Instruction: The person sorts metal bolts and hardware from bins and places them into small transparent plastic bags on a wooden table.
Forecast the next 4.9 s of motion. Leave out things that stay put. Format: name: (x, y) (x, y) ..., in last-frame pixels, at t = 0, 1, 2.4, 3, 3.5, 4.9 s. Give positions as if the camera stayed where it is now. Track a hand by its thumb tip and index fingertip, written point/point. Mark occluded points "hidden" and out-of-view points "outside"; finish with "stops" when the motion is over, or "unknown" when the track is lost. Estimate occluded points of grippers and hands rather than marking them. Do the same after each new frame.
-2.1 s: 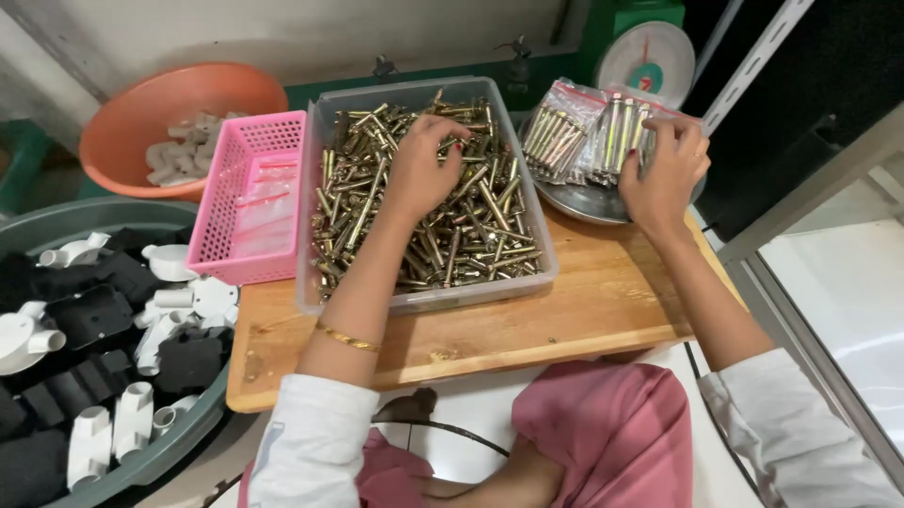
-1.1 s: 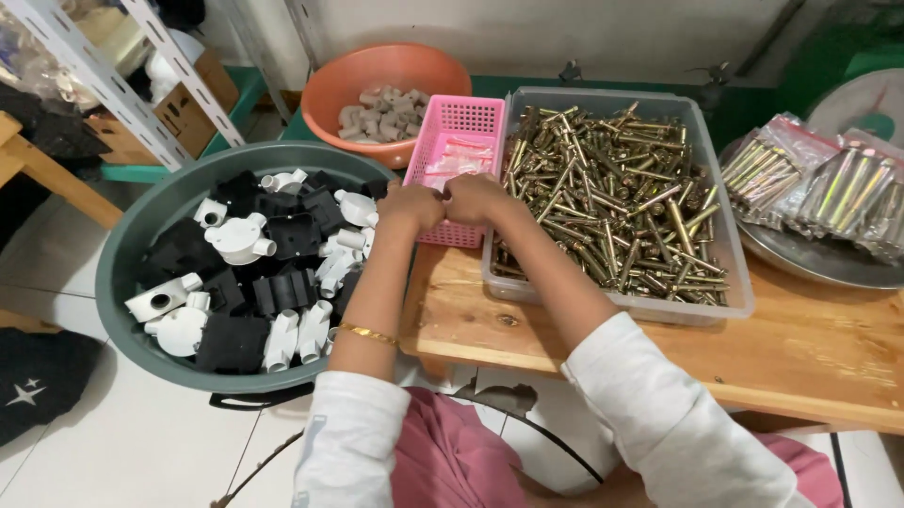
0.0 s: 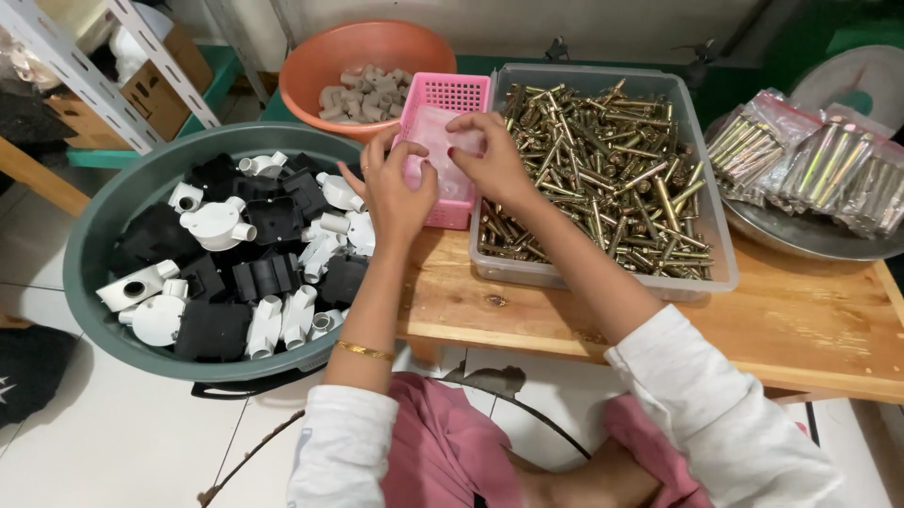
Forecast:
clear zip bag with red seal: (439, 152) (438, 133) (543, 184) (637, 244) (621, 267) (608, 271)
left hand: (428, 168)/(423, 161) (419, 141)/(416, 130) (525, 195)/(521, 185) (643, 183)/(637, 207) (632, 226)/(612, 185) (630, 245)/(629, 233)
right hand: (452, 155)/(447, 130) (463, 157)/(459, 122) (590, 198)/(603, 174) (657, 208)/(651, 202) (676, 217)/(665, 206) (637, 241)/(643, 231)

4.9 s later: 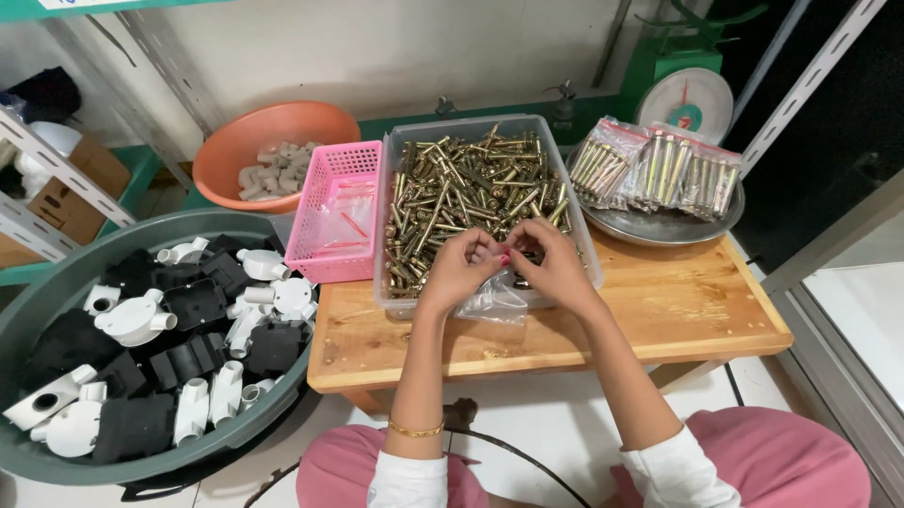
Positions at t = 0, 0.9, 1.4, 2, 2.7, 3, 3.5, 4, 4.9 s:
clear zip bag with red seal: (494, 289) (500, 291) (503, 277) (498, 248) (493, 243) (499, 258) (495, 228) (496, 223) (499, 261)
left hand: (506, 263)/(503, 253) (508, 262)/(507, 238) (500, 265)/(508, 234) (499, 264)/(500, 230) (489, 261)/(479, 192) (512, 292)/(516, 227) (490, 247)/(485, 217) (482, 233)/(452, 196) (513, 289)/(522, 239)
right hand: (508, 258)/(509, 248) (517, 252)/(508, 254) (532, 242)/(522, 246) (525, 230)/(520, 236) (503, 251)/(497, 257) (504, 263)/(504, 273) (513, 245)/(504, 221) (541, 220)/(522, 223) (525, 268)/(519, 278)

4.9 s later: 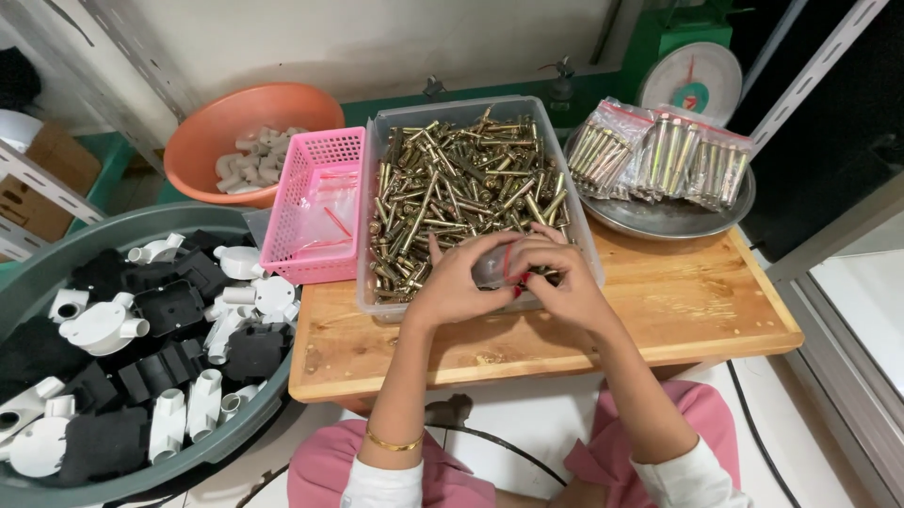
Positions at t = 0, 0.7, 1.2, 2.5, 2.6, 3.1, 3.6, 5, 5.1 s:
clear zip bag with red seal: (493, 267) (486, 276) (488, 267) (472, 252) (469, 251) (471, 253) (439, 238) (463, 254) (464, 255)
left hand: (509, 297)/(518, 241) (500, 293)/(502, 248) (501, 300)/(500, 241) (487, 272)/(481, 230) (484, 270)/(479, 230) (484, 272)/(479, 237) (459, 238)/(439, 201) (475, 274)/(476, 237) (475, 275)/(475, 237)
right hand: (521, 274)/(515, 286) (510, 295)/(490, 279) (506, 303)/(488, 296) (492, 249)/(486, 226) (487, 256)/(494, 240) (491, 249)/(487, 236) (505, 247)/(501, 240) (505, 235)/(514, 204) (504, 239)/(499, 229)

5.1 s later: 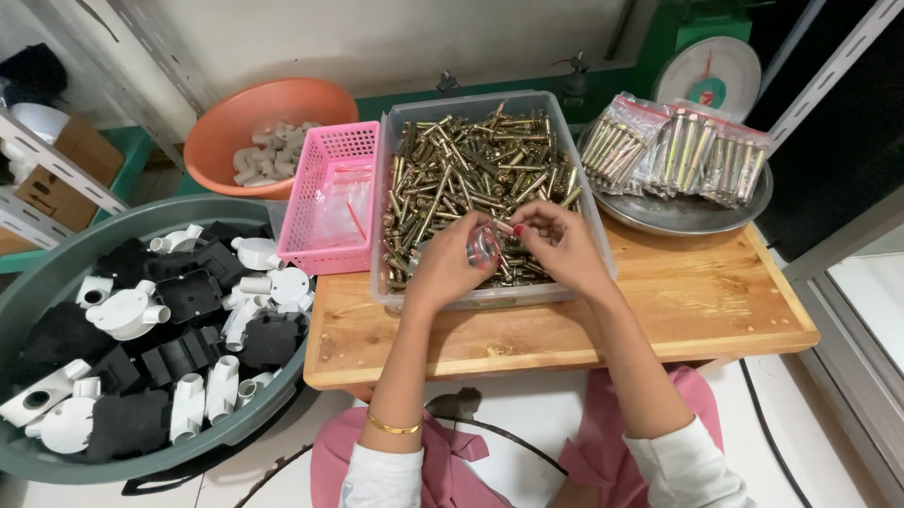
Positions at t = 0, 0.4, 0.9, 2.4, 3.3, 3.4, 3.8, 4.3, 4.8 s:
gold metal bolt: (506, 227) (528, 216) hidden hidden hidden hidden hidden hidden hidden
gold metal bolt: hidden hidden hidden (506, 231) (478, 242) hidden hidden hidden hidden
left hand: (490, 266)/(490, 228) (490, 258)/(489, 226) (486, 254)/(482, 222) (494, 259)/(491, 227) (484, 256)/(489, 215) (481, 253)/(485, 210) (487, 253)/(489, 213) stops
right hand: (520, 230)/(515, 220) (541, 214)/(530, 203) (509, 268)/(505, 248) (510, 239)/(502, 216) (493, 273)/(464, 247) (510, 242)/(489, 222) (513, 261)/(501, 235) (515, 264)/(504, 244) (523, 252)/(512, 247)

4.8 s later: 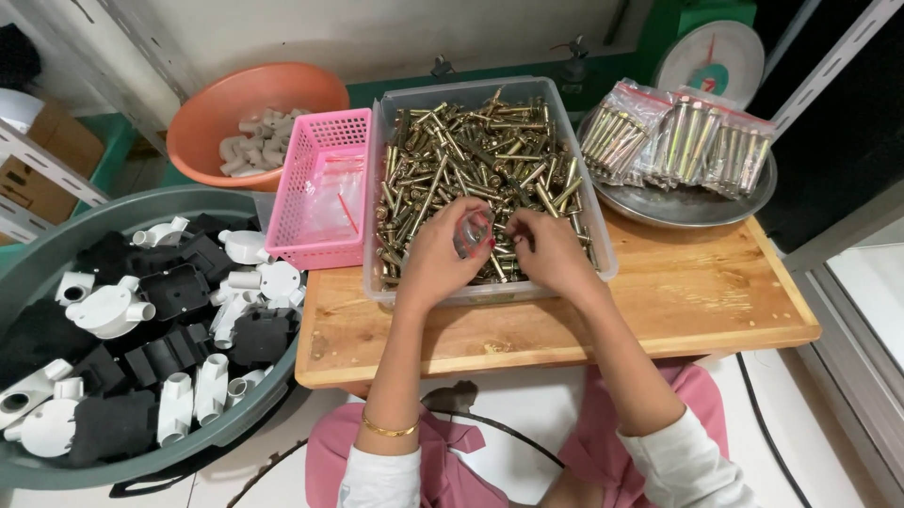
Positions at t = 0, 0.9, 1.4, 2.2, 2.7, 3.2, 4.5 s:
gold metal bolt: hidden (558, 206) (522, 196) (484, 228) hidden hidden hidden
right hand: (521, 245)/(509, 240) (562, 208)/(556, 180) (521, 192)/(526, 176) (491, 237)/(477, 187) (512, 218)/(495, 208) (556, 243)/(550, 217) (500, 263)/(481, 255)

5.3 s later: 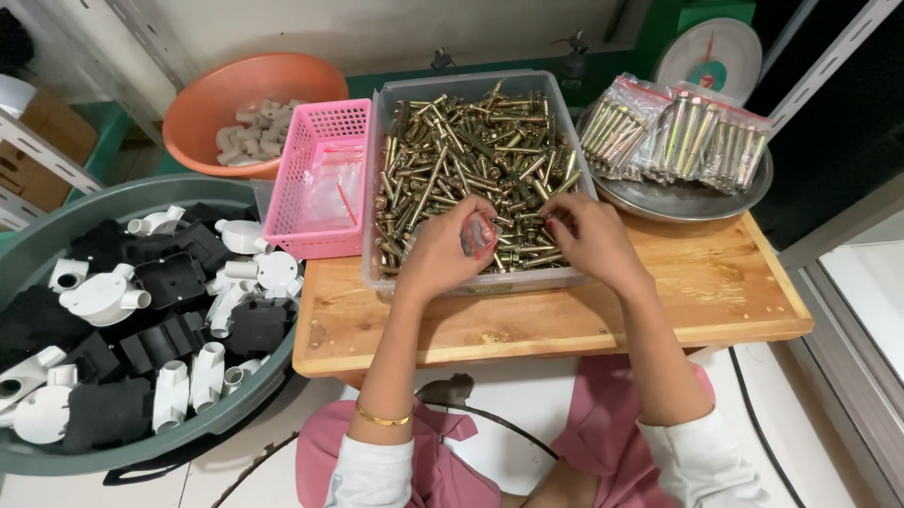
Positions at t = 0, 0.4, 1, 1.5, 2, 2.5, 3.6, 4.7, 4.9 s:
gold metal bolt: (537, 216) (546, 211) (485, 228) hidden hidden hidden hidden hidden hidden
right hand: (555, 228)/(545, 217) (571, 206)/(580, 191) (490, 238)/(466, 223) (549, 236)/(545, 237) (534, 252)/(543, 239) (533, 235)/(519, 215) (508, 221)/(517, 206) (525, 257)/(517, 249) (527, 251)/(517, 248)

